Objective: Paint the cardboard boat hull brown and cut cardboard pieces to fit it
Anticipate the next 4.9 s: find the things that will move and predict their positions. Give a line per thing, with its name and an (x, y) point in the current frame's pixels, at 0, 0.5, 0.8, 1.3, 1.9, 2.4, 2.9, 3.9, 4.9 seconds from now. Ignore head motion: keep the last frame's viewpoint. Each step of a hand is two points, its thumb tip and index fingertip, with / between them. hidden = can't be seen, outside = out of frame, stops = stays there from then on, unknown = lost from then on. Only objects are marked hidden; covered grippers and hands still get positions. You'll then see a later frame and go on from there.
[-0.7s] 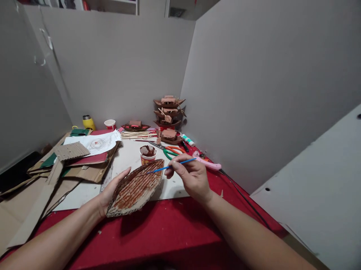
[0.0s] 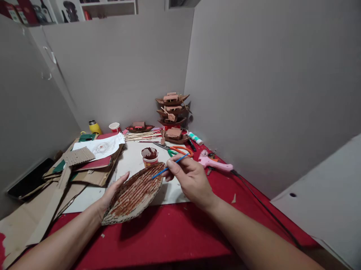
partly painted cardboard boat hull: (134, 194) (135, 196) (137, 193) (139, 198) (144, 196) (143, 192) (143, 193) (146, 194) (146, 197)
thin blue paintbrush: (168, 169) (164, 174) (160, 180) (154, 186) (154, 186) (160, 179) (156, 185) (168, 173) (161, 182)
left hand: (132, 174)/(145, 182) (132, 176)/(147, 182) (132, 174)/(146, 178) (134, 176)/(148, 180) (135, 177)/(155, 191) (136, 179)/(152, 191) (137, 179)/(153, 190) (138, 181)/(152, 192) (139, 183)/(152, 196)
right hand: (167, 162)/(167, 166) (164, 166)/(164, 172) (158, 174)/(160, 179) (155, 182)/(153, 186) (156, 188)/(149, 189) (161, 180)/(155, 180) (159, 182)/(153, 184) (165, 172)/(163, 176) (158, 183)/(153, 185)

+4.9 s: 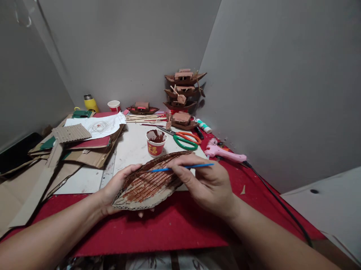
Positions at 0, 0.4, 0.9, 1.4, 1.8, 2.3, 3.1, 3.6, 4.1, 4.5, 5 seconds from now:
partly painted cardboard boat hull: (151, 183) (151, 184) (152, 183) (153, 182) (151, 182) (147, 190) (138, 186) (138, 182) (140, 183) stops
thin blue paintbrush: (178, 168) (178, 171) (171, 185) (170, 189) (180, 174) (176, 118) (168, 126) (186, 150) (190, 165) (173, 182) (163, 198)
left hand: (142, 167)/(159, 182) (142, 167)/(160, 180) (142, 166)/(159, 177) (143, 167)/(159, 176) (141, 166)/(154, 171) (137, 171)/(149, 177) (131, 156)/(154, 169) (127, 154)/(150, 166) (131, 157)/(150, 167) (130, 157)/(153, 167) (131, 157)/(156, 168)
right hand: (173, 169)/(168, 171) (174, 170)/(169, 171) (170, 187)/(162, 187) (170, 190)/(163, 190) (184, 171)/(177, 171) (174, 113)/(174, 119) (169, 120)/(170, 124) (196, 140)/(190, 145) (186, 163)/(179, 163) (174, 181)/(165, 181) (168, 195)/(158, 200)

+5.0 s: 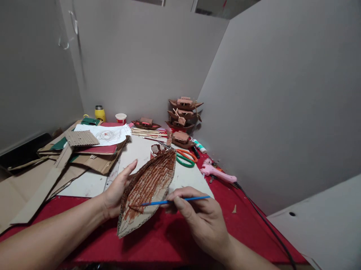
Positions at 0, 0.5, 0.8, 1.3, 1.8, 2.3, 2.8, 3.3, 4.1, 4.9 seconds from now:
thin blue paintbrush: (171, 201) (167, 207) (169, 204) (171, 197) (176, 195) (170, 208) (176, 199) (185, 195) (202, 193) (218, 190)
left hand: (140, 165)/(162, 177) (140, 165)/(162, 176) (139, 164)/(160, 176) (141, 166)/(165, 181) (142, 166)/(162, 178) (142, 167)/(161, 177) (144, 169)/(161, 174) (144, 168)/(160, 169) (143, 166)/(156, 166) (139, 162)/(153, 164)
right hand: (175, 199)/(167, 202) (171, 204)/(164, 205) (173, 204)/(165, 204) (173, 194)/(167, 199) (177, 191)/(171, 195) (173, 203)/(166, 208) (176, 197)/(171, 200) (183, 194)/(178, 194) (196, 194)/(193, 191) (215, 190)/(206, 185)

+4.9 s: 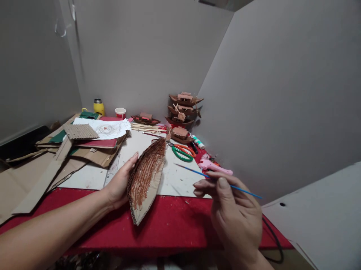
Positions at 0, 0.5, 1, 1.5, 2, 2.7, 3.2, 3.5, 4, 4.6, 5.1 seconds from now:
partly painted cardboard boat hull: (147, 180) (140, 164) (150, 167) (163, 170) (165, 174) (148, 169) (149, 174) (148, 174) (148, 174) (155, 186) (154, 186)
thin blue paintbrush: (217, 181) (177, 188) (178, 175) (195, 180) (201, 177) (235, 144) (172, 137) (170, 140) (191, 143) (178, 157) (189, 162)
left hand: (140, 155)/(154, 157) (126, 148)/(136, 141) unknown
right hand: (214, 180)/(205, 176) (149, 215)/(171, 179) (156, 193)/(171, 166) (174, 196)/(185, 166) (186, 198)/(192, 166) (239, 140)/(222, 139) (169, 137)/(168, 140) (168, 138)/(167, 142) (198, 137)/(195, 142) (186, 150)/(183, 154) (199, 158)/(192, 161)

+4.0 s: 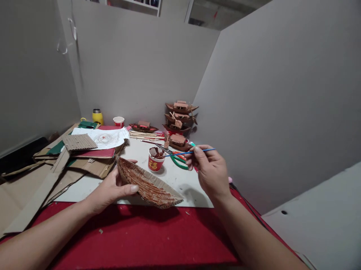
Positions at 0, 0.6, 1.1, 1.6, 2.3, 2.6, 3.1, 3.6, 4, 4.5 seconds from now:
partly painted cardboard boat hull: (147, 185) (154, 199) (153, 198) (155, 204) (157, 226) (157, 226) (156, 226) (154, 220) (154, 219) (155, 223)
thin blue paintbrush: (188, 153) (175, 167) (186, 173) (182, 177) (179, 175) (182, 175) (180, 177) (186, 186) (184, 184) (179, 187)
left hand: (139, 186)/(136, 164) (138, 193)/(141, 169) (139, 196)/(142, 169) (136, 195)/(143, 172) (137, 205)/(149, 181) (137, 205)/(149, 182) (137, 206)/(148, 181) (138, 205)/(148, 175) stops
right hand: (194, 147)/(192, 151) (183, 161)/(180, 164) (195, 169)/(188, 172) (188, 169)/(183, 177) (188, 169)/(182, 174) (190, 170)/(185, 173) (190, 173)/(185, 176) (193, 179)/(188, 187) (193, 179)/(188, 187) (187, 183)/(182, 189)

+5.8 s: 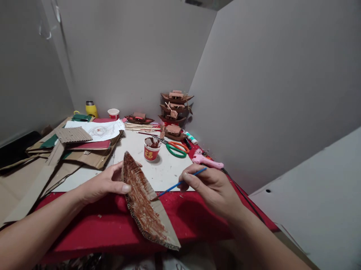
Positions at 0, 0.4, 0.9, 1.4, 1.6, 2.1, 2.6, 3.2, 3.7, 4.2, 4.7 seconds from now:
partly painted cardboard boat hull: (147, 205) (145, 206) (139, 208) (138, 203) (138, 200) (136, 201) (131, 196) (131, 200) (131, 200) stops
thin blue paintbrush: (179, 184) (179, 185) (174, 186) (195, 141) (170, 137) (167, 135) (177, 156) (172, 170) (172, 175) (171, 190) (171, 199)
left hand: (132, 189)/(143, 165) (131, 187)/(141, 165) (129, 178)/(141, 170) (128, 173)/(140, 163) (128, 170)/(138, 160) (125, 167)/(136, 158) (122, 164)/(132, 155) (123, 169)/(135, 156) (123, 171)/(137, 156) (124, 173)/(138, 156) (126, 175)/(139, 157)
right hand: (184, 173)/(180, 184) (183, 172)/(181, 183) (181, 179)/(176, 187) (198, 137)/(194, 140) (171, 133)/(174, 136) (167, 131)/(170, 134) (189, 143)/(188, 149) (180, 160)/(178, 165) (180, 167)/(177, 173) (179, 182)/(174, 188) (180, 195)/(172, 198)

